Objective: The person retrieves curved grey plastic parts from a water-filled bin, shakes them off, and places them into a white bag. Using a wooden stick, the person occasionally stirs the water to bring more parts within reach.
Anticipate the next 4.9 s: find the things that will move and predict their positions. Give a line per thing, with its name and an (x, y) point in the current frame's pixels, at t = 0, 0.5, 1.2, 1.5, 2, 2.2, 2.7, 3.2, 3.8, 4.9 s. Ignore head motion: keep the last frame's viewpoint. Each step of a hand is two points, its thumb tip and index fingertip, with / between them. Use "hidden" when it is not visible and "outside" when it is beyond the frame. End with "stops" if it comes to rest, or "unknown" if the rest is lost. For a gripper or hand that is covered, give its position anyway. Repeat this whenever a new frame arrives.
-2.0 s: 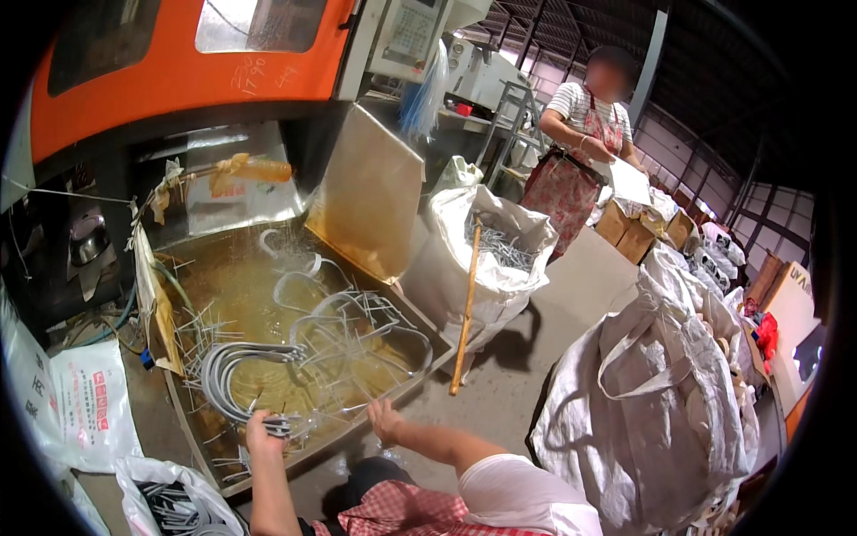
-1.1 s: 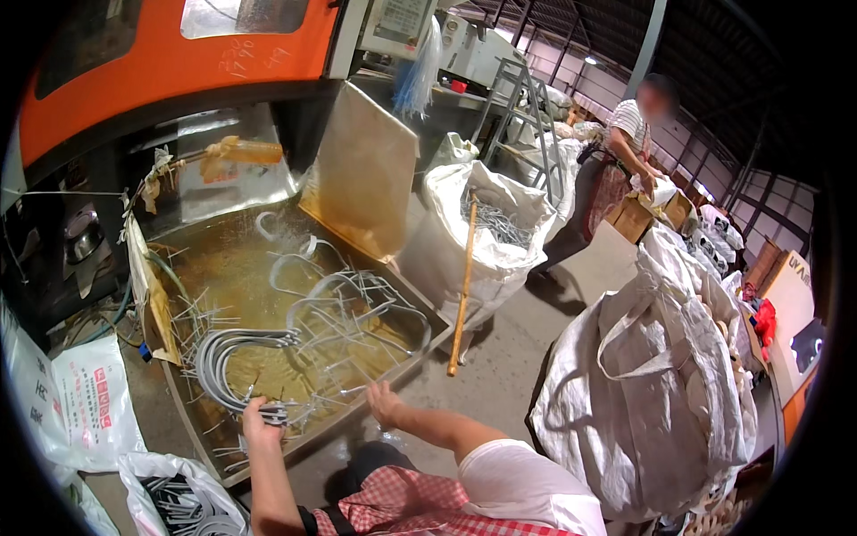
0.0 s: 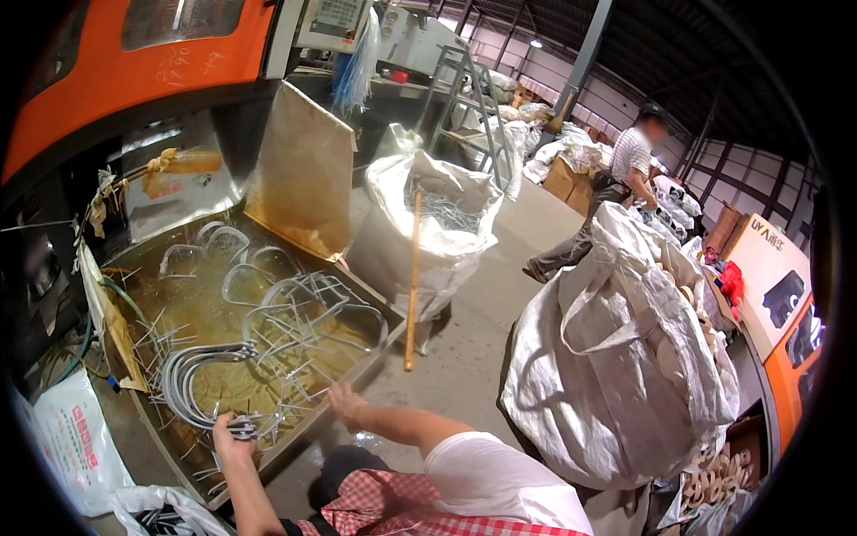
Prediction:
bundle of curved grey plastic parts: (191, 377) (191, 377) (195, 377) (165, 368) (106, 444) (95, 489) (115, 457) outside (178, 522) (185, 506)
white woven bag of curved parts: (167, 515) (167, 515) (167, 515) (167, 515) (167, 515) (167, 515) (167, 515) outside hidden outside
left hand: (229, 411)/(231, 416) (229, 411)/(232, 414) (235, 411)/(235, 411) (201, 421)/(176, 423) (156, 525)/(114, 510) unknown
right hand: (354, 426)/(333, 391) (347, 423)/(331, 392) (346, 420)/(338, 393) (272, 361)/(268, 330) (163, 453)/(157, 443) (139, 487)/(131, 470) (148, 471)/(144, 461) (159, 461)/(165, 456) (156, 479)/(158, 473) (150, 468)/(137, 439)

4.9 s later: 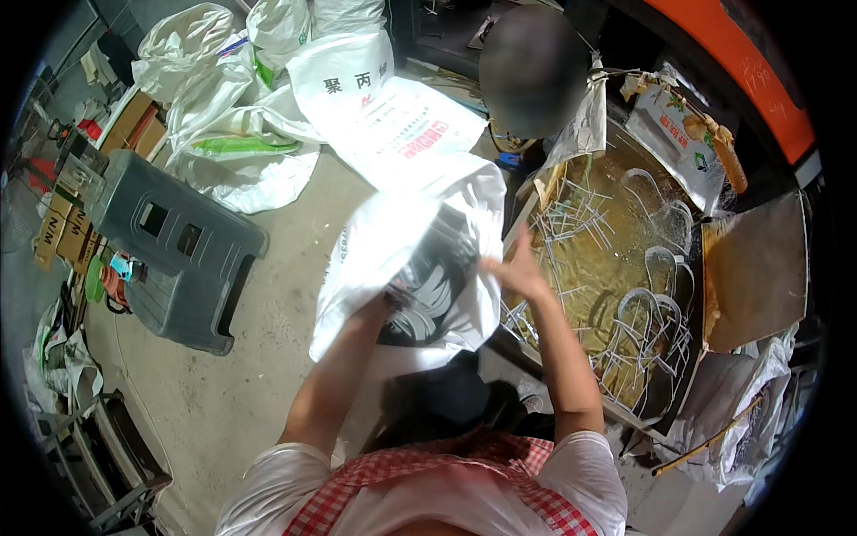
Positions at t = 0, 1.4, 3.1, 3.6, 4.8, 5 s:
bundle of curved grey plastic parts: (431, 268) (401, 268) stops
wooden stick: (712, 440) (712, 440) (729, 429) (691, 360) (728, 413) (716, 368)
white woven bag of curved parts: (408, 261) (392, 281) (396, 275) stops
left hand: (392, 257)/(365, 260) (324, 239)/(325, 200) (511, 363)/(526, 338) (527, 381)/(544, 357) unknown
right hand: (492, 246)/(511, 224) (480, 310)/(497, 284) (608, 523)/(603, 525) (643, 481)/(656, 471) (739, 494)/(750, 469) (730, 434)/(733, 415)

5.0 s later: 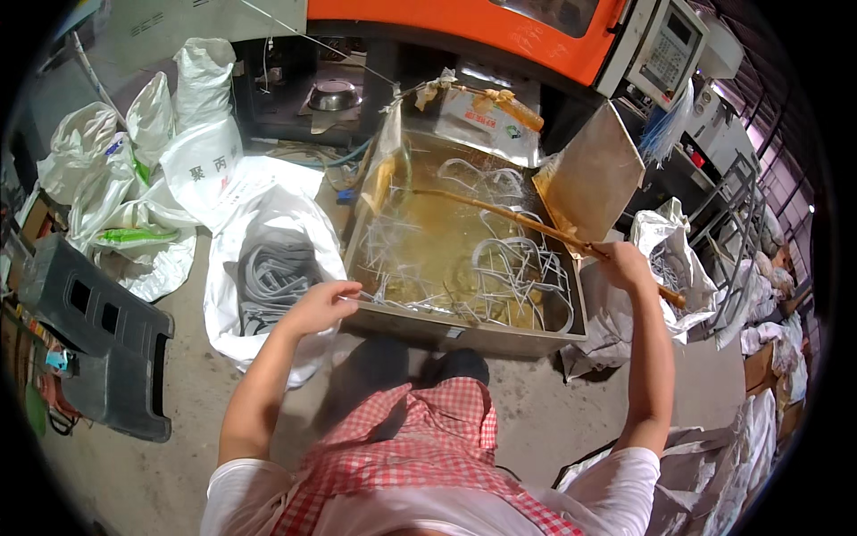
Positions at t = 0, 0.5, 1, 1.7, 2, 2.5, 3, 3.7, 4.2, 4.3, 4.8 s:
wooden stick: (549, 230) (552, 260) (551, 217) (612, 274) (656, 262) (705, 342) (641, 310) stops
left hand: (352, 306)/(358, 287) (347, 312)/(353, 293) (360, 311)/(364, 292) (370, 311)/(375, 292) (398, 304)/(406, 287) (421, 302)/(427, 286) (390, 285)/(390, 271) (403, 254)/(398, 237) (414, 269)/(401, 270) (402, 249)/(392, 242) (403, 272)/(393, 269)
right hand: (602, 262)/(594, 250) (617, 287)/(606, 270) (596, 246)/(588, 235) (677, 312)/(670, 289) (716, 407)/(721, 390) (705, 434)/(708, 423) (588, 342)/(597, 328) (476, 296)/(492, 294) (494, 273)/(510, 274) (488, 270)/(510, 275) (477, 290)/(476, 283)

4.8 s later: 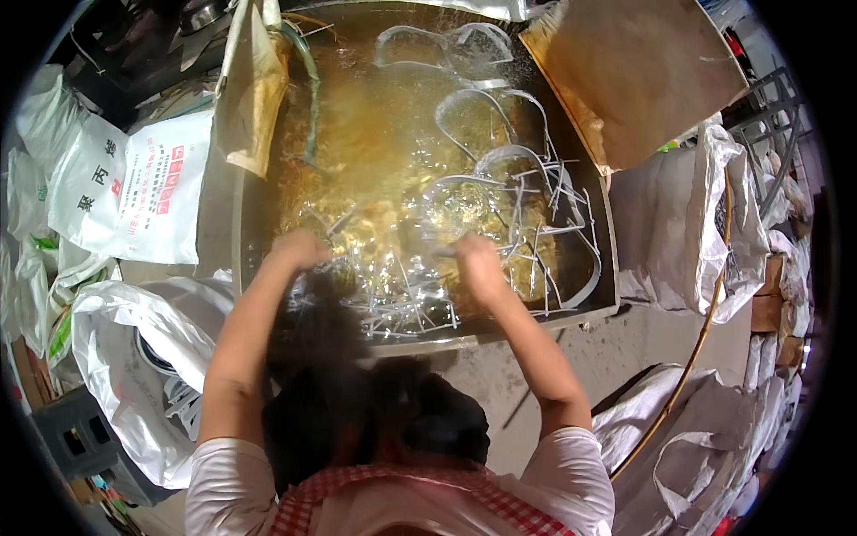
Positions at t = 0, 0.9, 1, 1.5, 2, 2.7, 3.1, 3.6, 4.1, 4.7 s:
large bunch of thin grey plastic sprues: (351, 292) (349, 306) (353, 306) (352, 304) (339, 308) (345, 306) (348, 282) (356, 264) (656, 213) (738, 231)
left hand: (333, 252)/(321, 243) (422, 270)/(430, 242) (422, 283)/(431, 265) (429, 297)/(429, 289) (364, 278)/(357, 279) (315, 301)/(314, 292) (338, 280)/(336, 265) (331, 258)/(328, 255) (658, 181)/(597, 143) (586, 208)/(567, 198)
right hand: (457, 261)/(453, 250) (471, 290)/(491, 279) (507, 282)/(532, 269) (510, 299)/(508, 300) (425, 280)/(426, 278) (346, 299)/(359, 296) (353, 274)/(357, 267) (354, 253)/(358, 235) (680, 196)/(634, 167) (746, 259)/(728, 264)

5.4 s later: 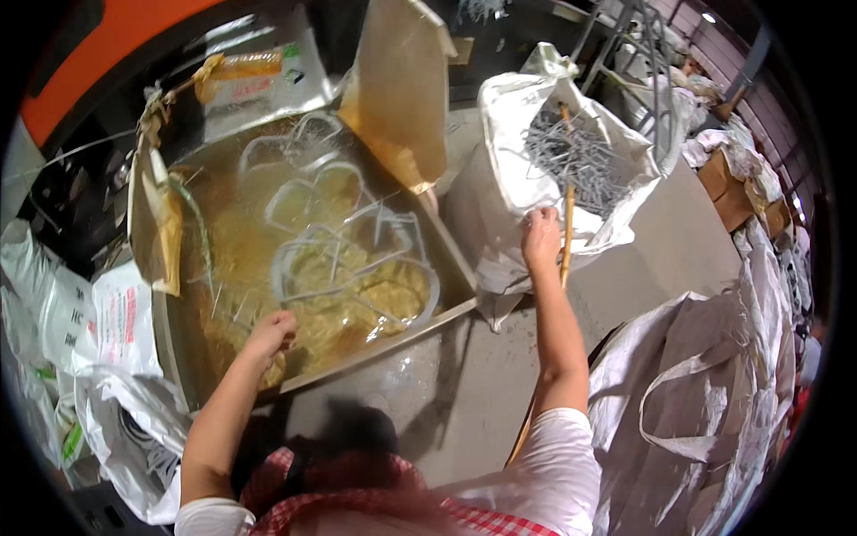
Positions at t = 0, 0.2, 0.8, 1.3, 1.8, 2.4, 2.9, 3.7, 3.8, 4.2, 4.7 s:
wooden stick: (565, 261) (565, 261) (565, 261) (565, 261) (565, 261) (565, 261) (565, 261) (608, 264) (607, 264) (614, 272) (658, 276)
small bunch of thin grey plastic sprues: (234, 315) (234, 315) (234, 315) (234, 315) (225, 267) (233, 288) (547, 105) hidden hidden hidden hidden
left hand: (297, 319)/(299, 318) (306, 331)/(308, 329) (289, 350)/(290, 343) (264, 346)/(266, 335) (223, 333)/(230, 325) (209, 324)/(214, 317) (247, 335)/(249, 329) (276, 352)/(277, 343) stops
right hand: (535, 222)/(535, 218) (540, 218)/(542, 215) (345, 312)/(334, 285) (269, 330)/(274, 309) (236, 273)/(237, 256) (240, 294)/(244, 288) (549, 132)/(577, 118) (601, 295)/(606, 281) (606, 291)/(609, 278) (612, 293)/(615, 276) (669, 297)/(669, 274)

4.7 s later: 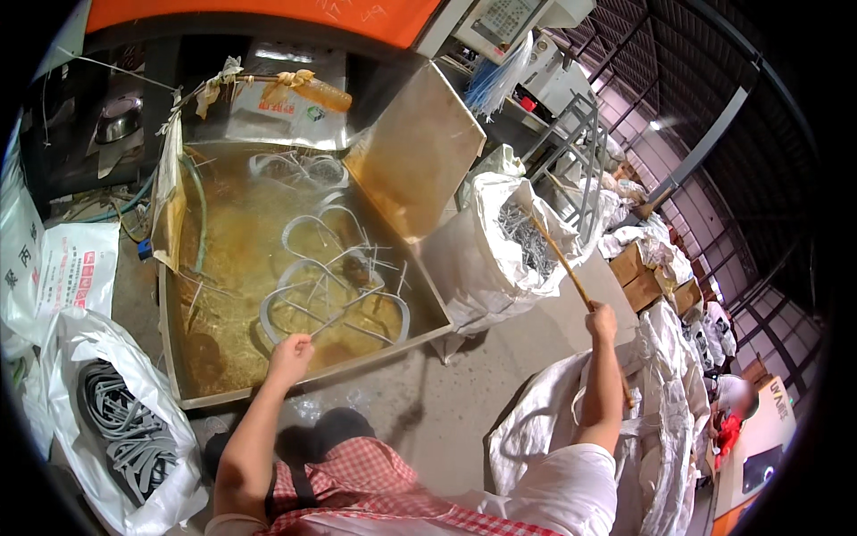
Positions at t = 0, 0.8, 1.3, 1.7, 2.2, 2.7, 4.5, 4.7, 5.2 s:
wooden stick: (587, 297) (545, 258) (365, 224) (352, 235) (393, 290) (408, 281) (466, 318) (479, 339) (483, 366)
pair of curved grey parts on a sprue: (299, 169) (299, 169) (305, 172) (267, 198) (231, 243) (222, 261) stops
right hand: (593, 315)/(592, 303) (568, 356)/(572, 333) (380, 230)/(373, 221) (387, 243)/(369, 229) (464, 301)/(446, 282) (462, 317)/(457, 297) (551, 329)/(535, 305) (603, 359)/(587, 334) (562, 381)/(553, 366)

